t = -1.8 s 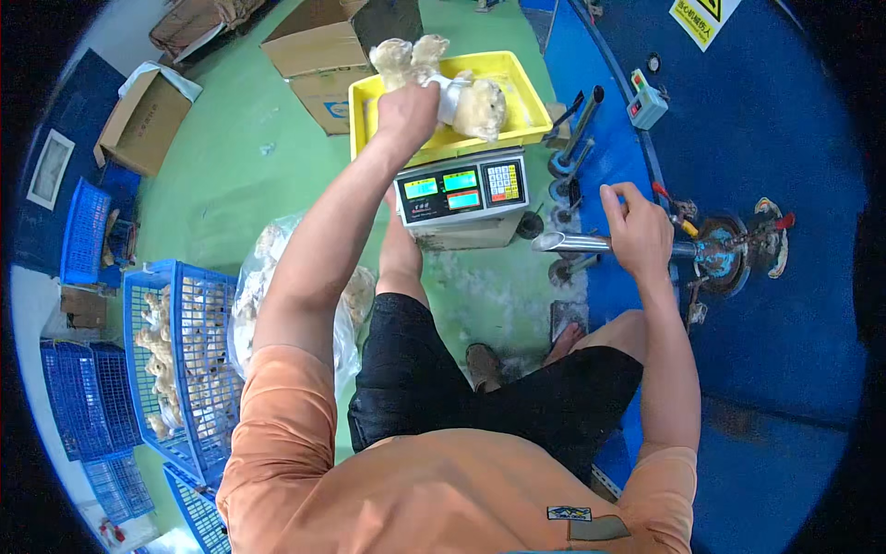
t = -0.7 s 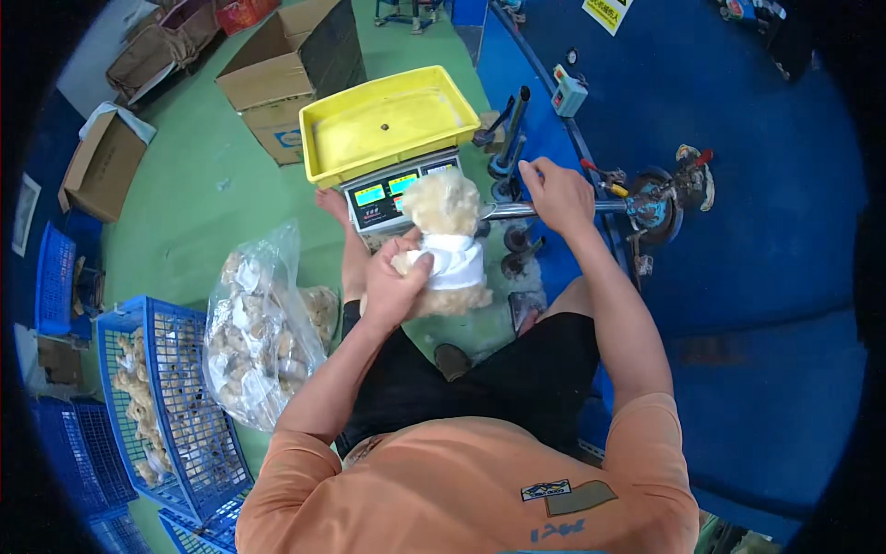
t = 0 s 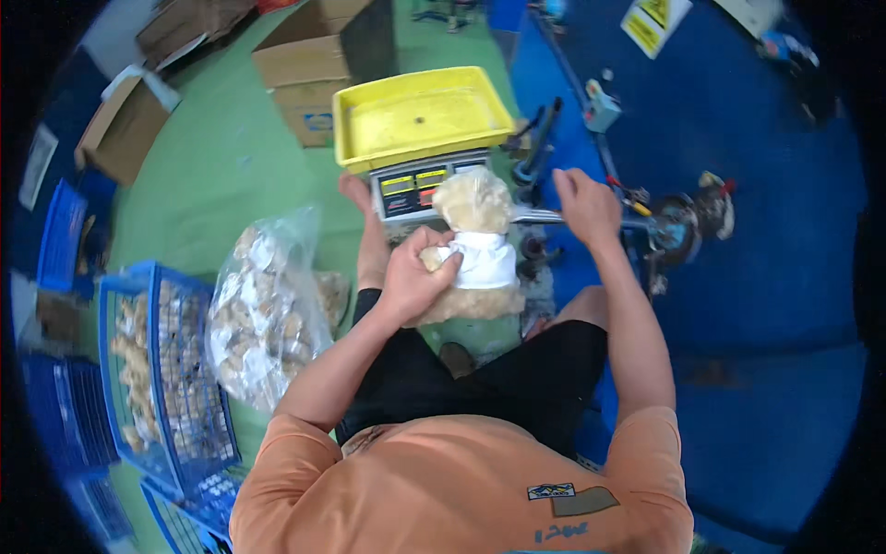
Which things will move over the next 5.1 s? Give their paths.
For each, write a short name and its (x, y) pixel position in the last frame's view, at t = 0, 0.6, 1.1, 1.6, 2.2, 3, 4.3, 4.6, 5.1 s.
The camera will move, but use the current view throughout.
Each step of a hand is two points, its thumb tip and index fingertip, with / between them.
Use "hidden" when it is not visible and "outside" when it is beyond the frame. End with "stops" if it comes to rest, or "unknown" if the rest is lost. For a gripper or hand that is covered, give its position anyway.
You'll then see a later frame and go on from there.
beige teddy bear in white shirt: (473, 253) (98, 360) hidden hidden hidden hidden hidden hidden hidden
beige teddy bear in white shirt: hidden hidden hidden (314, 333) (300, 327) (435, 271) (462, 264) (472, 248) (525, 221)
left hand: (453, 260)/(444, 256) (165, 334)/(161, 330) (327, 351)/(327, 353) (325, 337)/(325, 342) (318, 334)/(315, 332) (355, 302)/(379, 283) (455, 248)/(461, 232) (471, 232)/(476, 219) (524, 196)/(527, 181)
right hand: (561, 178)/(571, 187) (591, 165)/(586, 173) (615, 172)/(611, 177) (612, 170)/(604, 182) (609, 170)/(601, 184) (451, 260)/(431, 254) (467, 278)/(471, 276) (474, 271)/(479, 273) (545, 237)/(550, 241)

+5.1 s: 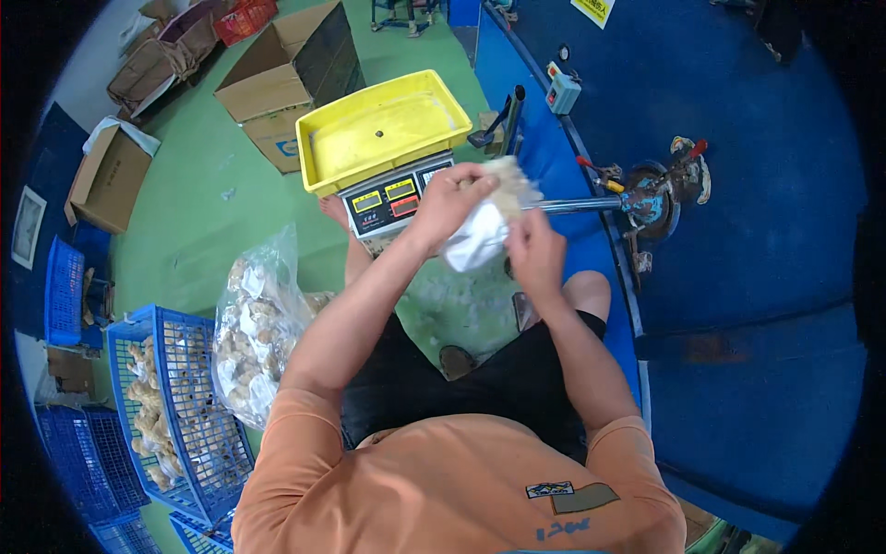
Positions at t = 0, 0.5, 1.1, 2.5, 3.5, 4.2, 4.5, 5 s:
beige teddy bear in white shirt: (489, 217) (512, 231) (454, 239) (466, 227) (501, 214) (490, 219) (506, 207) (496, 217)
left hand: (482, 193)/(485, 177) (486, 228)/(490, 201) (441, 220)/(441, 199) (413, 191)/(425, 184) (440, 202)/(445, 199) (491, 255)/(439, 192) (484, 235)/(438, 171) (477, 252)/(439, 192)
right hand: (513, 230)/(519, 233) (504, 216)/(516, 201) (452, 214)/(473, 202) (445, 215)/(470, 198) (501, 167)/(518, 183) (498, 169)/(499, 173) (547, 234)/(556, 224) (539, 224)/(547, 212)

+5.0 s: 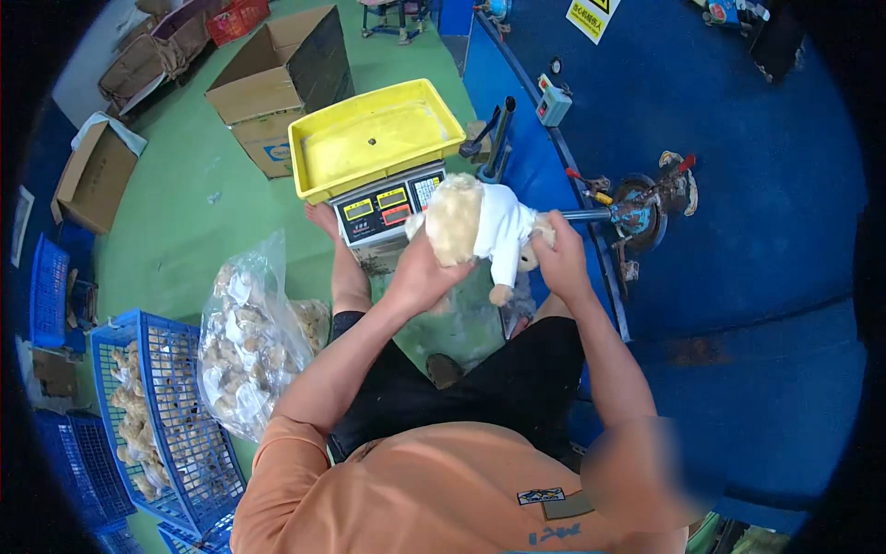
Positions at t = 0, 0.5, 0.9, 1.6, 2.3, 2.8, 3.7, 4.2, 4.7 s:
beige teddy bear in white shirt: (490, 226) (478, 242) (506, 238) (466, 228) (477, 253) (497, 243) (461, 239) (447, 228) (483, 223)
left hand: (472, 259)/(434, 200) (461, 254)/(447, 221) (482, 226)/(482, 223) (475, 229)/(468, 208) (442, 215)/(463, 210) (450, 223)/(459, 210) (450, 233)/(449, 212) (453, 237)/(450, 210) (458, 225)/(452, 223)
right hand: (531, 233)/(539, 221) (484, 219)/(510, 212) (540, 206)/(562, 206) (495, 205)/(514, 200) (483, 218)/(486, 204) (499, 216)/(502, 200) (498, 220)/(501, 210) (472, 242)/(473, 203) (516, 222)/(524, 185)

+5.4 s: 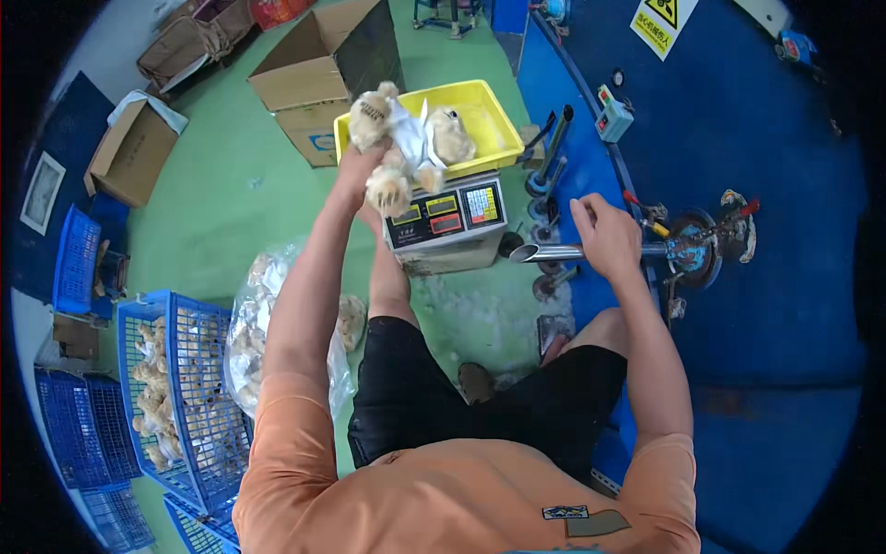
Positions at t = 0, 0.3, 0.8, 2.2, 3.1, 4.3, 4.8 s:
beige teddy bear in white shirt: (408, 138) (407, 132) (407, 132) (475, 264) (476, 275) (210, 316) hidden
left hand: (364, 156)/(360, 152) (368, 209)/(358, 198) (407, 181)/(388, 142) (482, 293)/(466, 251) (484, 298)/(480, 258) (227, 335)/(208, 315) (319, 356)/(322, 359)
right hand: (577, 206)/(586, 216) (577, 203)/(587, 217) (577, 203)/(588, 217) (573, 199)/(585, 212) (574, 200)/(586, 214) (588, 199)/(584, 197) (623, 183)/(619, 189)

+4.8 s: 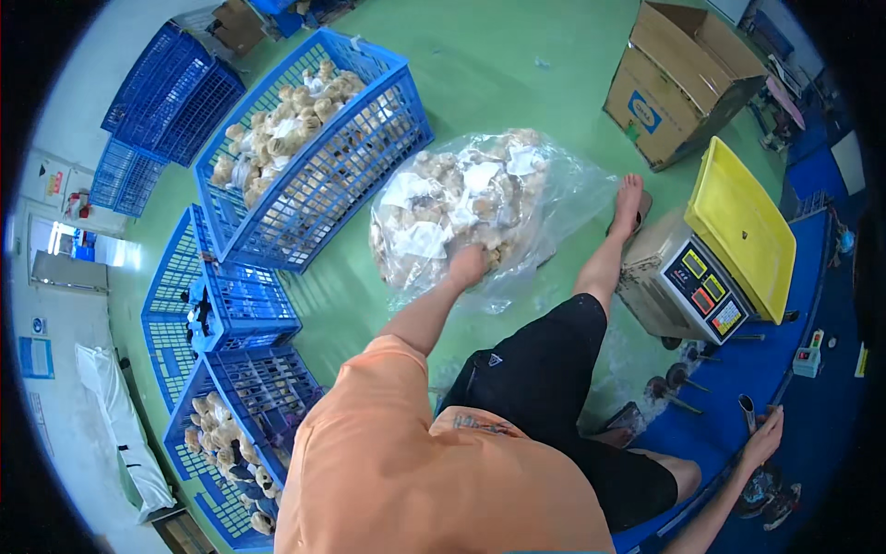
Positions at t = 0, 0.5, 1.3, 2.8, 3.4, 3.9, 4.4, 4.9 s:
beige teddy bear in white shirt: hidden hidden (439, 248) (694, 385) (733, 400) (731, 418) (723, 390) (729, 417)
left hand: (485, 254)/(482, 256) (478, 271)/(469, 256) (435, 240)/(426, 224) (710, 366)/(713, 360) (750, 394)/(752, 393) (726, 397)/(739, 382) (734, 359)/(732, 360) (715, 393)/(726, 388)
right hand: (778, 409)/(770, 407) (779, 420)/(773, 419) (779, 412)/(767, 411) (691, 397)/(702, 391) (731, 424)/(731, 427) (728, 409)/(741, 406) (721, 379)/(736, 380) (753, 391)/(761, 387)

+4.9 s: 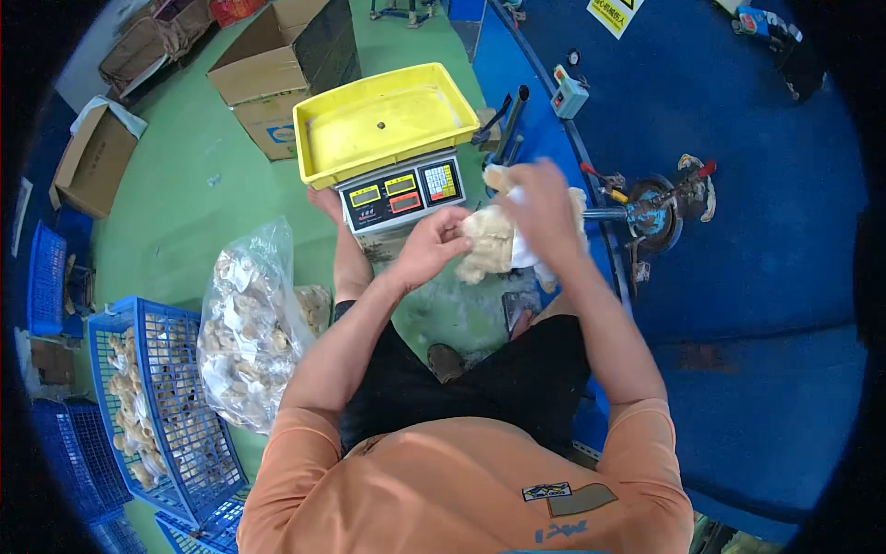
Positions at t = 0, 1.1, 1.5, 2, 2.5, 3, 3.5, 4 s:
beige teddy bear in white shirt: (515, 233) (511, 230) (534, 211) (536, 210) (506, 210) (501, 225) (498, 226) (496, 215)
left hand: (473, 241)/(482, 223) (441, 194)/(456, 195) (475, 203)/(480, 201) (480, 190)/(484, 196) (455, 219)/(444, 198) (488, 262)/(451, 202) (483, 260)/(452, 199) (474, 253)/(450, 204)
right hand: (501, 194)/(509, 179) (507, 231)/(512, 211) (554, 187)/(562, 191) (546, 181)/(557, 195) (512, 177)/(527, 191) (491, 198)/(502, 202) (532, 246)/(543, 237) (538, 231)/(553, 227)

